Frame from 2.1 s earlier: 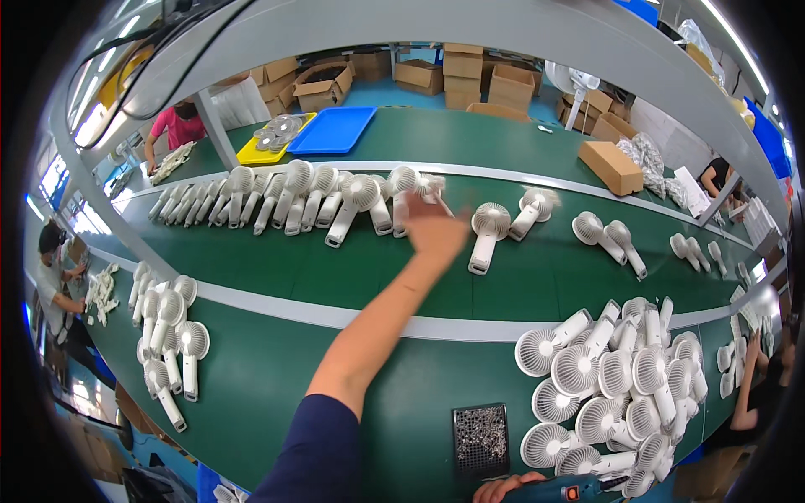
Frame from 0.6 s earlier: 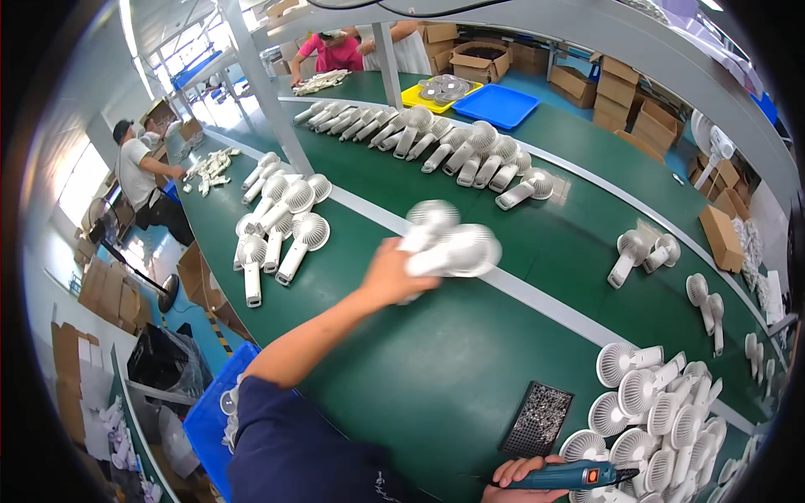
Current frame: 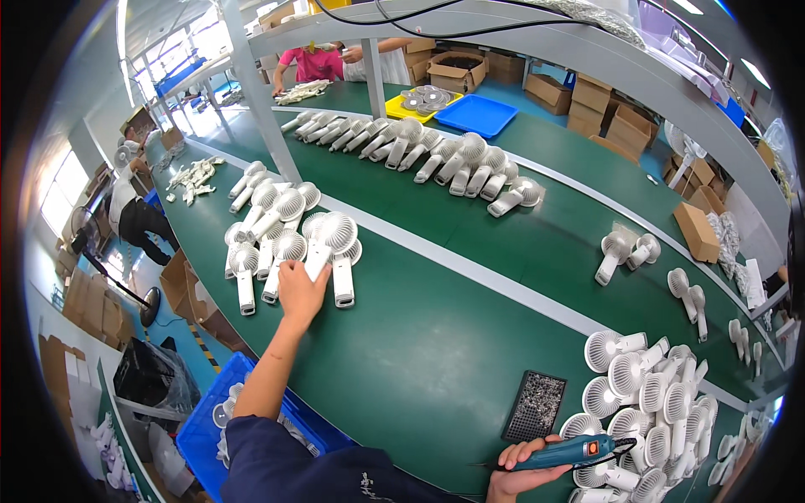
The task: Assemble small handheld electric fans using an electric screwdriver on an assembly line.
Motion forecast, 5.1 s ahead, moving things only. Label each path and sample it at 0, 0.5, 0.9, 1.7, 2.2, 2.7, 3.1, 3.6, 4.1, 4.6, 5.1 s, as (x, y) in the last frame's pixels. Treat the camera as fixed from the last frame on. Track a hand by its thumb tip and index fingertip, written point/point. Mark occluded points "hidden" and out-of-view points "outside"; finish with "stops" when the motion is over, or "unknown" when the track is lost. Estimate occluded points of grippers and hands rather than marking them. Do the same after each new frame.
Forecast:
teal electric screwdriver: (566, 453) (560, 451) (552, 450) (561, 444) (549, 438) (562, 437) (560, 440) (554, 441) (543, 444) (557, 449) (535, 449)
bunch of white handheld fans: (323, 243) (317, 267) stops
bunch of white handheld fans: (508, 189) (508, 189) (513, 189) (521, 212) (280, 227) (281, 224) (292, 233) stops
bunch of white handheld fans: (470, 162) (470, 162) (470, 162) (470, 162) (470, 162) (470, 162) (470, 162) (470, 162) (501, 176) (536, 195) (389, 284)
left hand: (327, 269)/(303, 269) (424, 242)/(406, 204) (521, 206)/(493, 176) (509, 243)/(492, 225) (284, 259)/(271, 250) (298, 249)/(263, 234) (295, 253)/(258, 239) (284, 255)/(252, 239) (510, 207)/(478, 181) (529, 221)/(507, 212) (375, 314)/(361, 295)
right hand: (574, 465)/(554, 435) (567, 465)/(539, 432) (566, 461)/(532, 433) (570, 455)/(536, 429) (565, 449)/(525, 424) (576, 446)/(549, 425) (572, 447)/(545, 427) (566, 451)/(538, 428) (551, 454)/(517, 431) (567, 461)/(530, 435) (548, 457)/(508, 439)

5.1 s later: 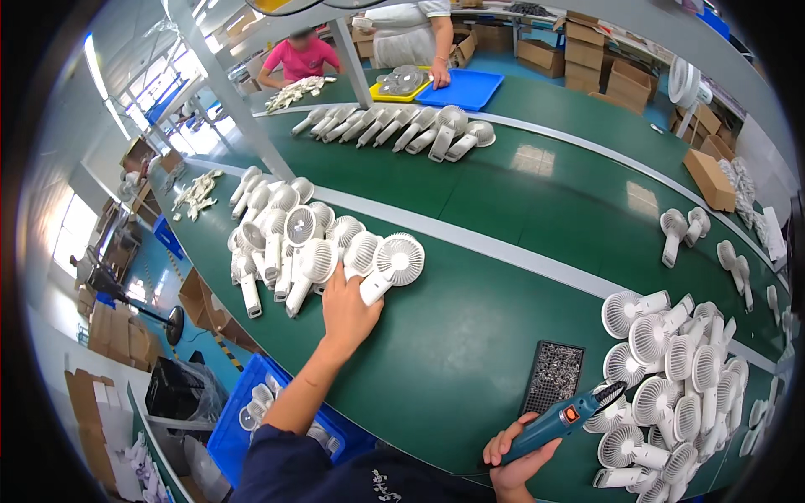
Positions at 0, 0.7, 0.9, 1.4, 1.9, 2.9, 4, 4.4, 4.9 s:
teal electric screwdriver: (551, 428) (555, 421) (558, 427) (550, 425) (539, 424) (569, 418) (542, 426) (550, 422) (514, 397)
bunch of white handheld fans: (381, 263) (439, 294) stops
bunch of white handheld fans: (459, 132) (459, 132) (459, 132) (467, 134) (362, 237) (384, 291) hidden hidden hidden
bunch of white handheld fans: hidden hidden (431, 122) (431, 122) (431, 122) (453, 131) (356, 240) (366, 256) (366, 256)
left hand: (377, 296)/(361, 278) (423, 271)/(404, 217) (445, 248)/(436, 201) (477, 154)/(458, 140) (365, 269)/(348, 243) (457, 152)/(422, 137) (366, 282)/(348, 232) (385, 292)/(349, 237) (420, 193)/(409, 162)
right hand: (565, 436)/(522, 417) (571, 433)/(527, 408) (573, 437)/(530, 414) (560, 432)/(516, 413) (556, 435)/(508, 419) (561, 442)/(519, 418) (559, 435)/(507, 423) (566, 431)/(514, 418) (525, 401)/(489, 394)

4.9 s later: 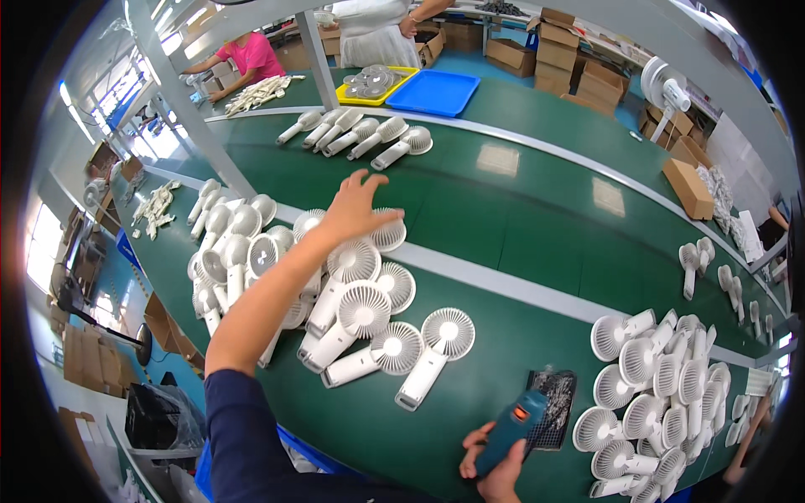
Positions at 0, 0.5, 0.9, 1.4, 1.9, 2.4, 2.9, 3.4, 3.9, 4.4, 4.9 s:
teal electric screwdriver: (509, 430) (477, 379) (486, 361) (487, 361) (490, 362) (496, 376) (498, 373) (497, 379) (490, 374) (499, 359) (502, 357)
bunch of white handheld fans: (394, 142) (407, 142) (420, 217) (291, 252) (310, 265) (316, 293) stops
bunch of white handheld fans: (342, 131) (342, 131) (342, 131) (342, 131) (342, 131) (342, 131) (342, 131) (377, 135) (381, 146) (237, 246) (260, 265)
left hand: (398, 217)/(383, 179) (406, 171)/(395, 155) (385, 250)/(403, 217) (309, 290)/(291, 260) (317, 290)/(288, 251) (384, 225)/(385, 197) (397, 206)/(397, 183) (381, 164)/(355, 141) (382, 177)/(363, 161) (251, 289)/(230, 254) (271, 282)/(253, 270)
right hand: (522, 435)/(482, 427) (470, 388)/(457, 379) (480, 371)/(464, 362) (486, 368)/(469, 357) (490, 368)/(471, 358) (500, 379)/(477, 368) (502, 379)/(478, 367) (495, 391)/(472, 379) (491, 382)/(469, 369) (505, 362)/(480, 352) (505, 361)/(480, 351)

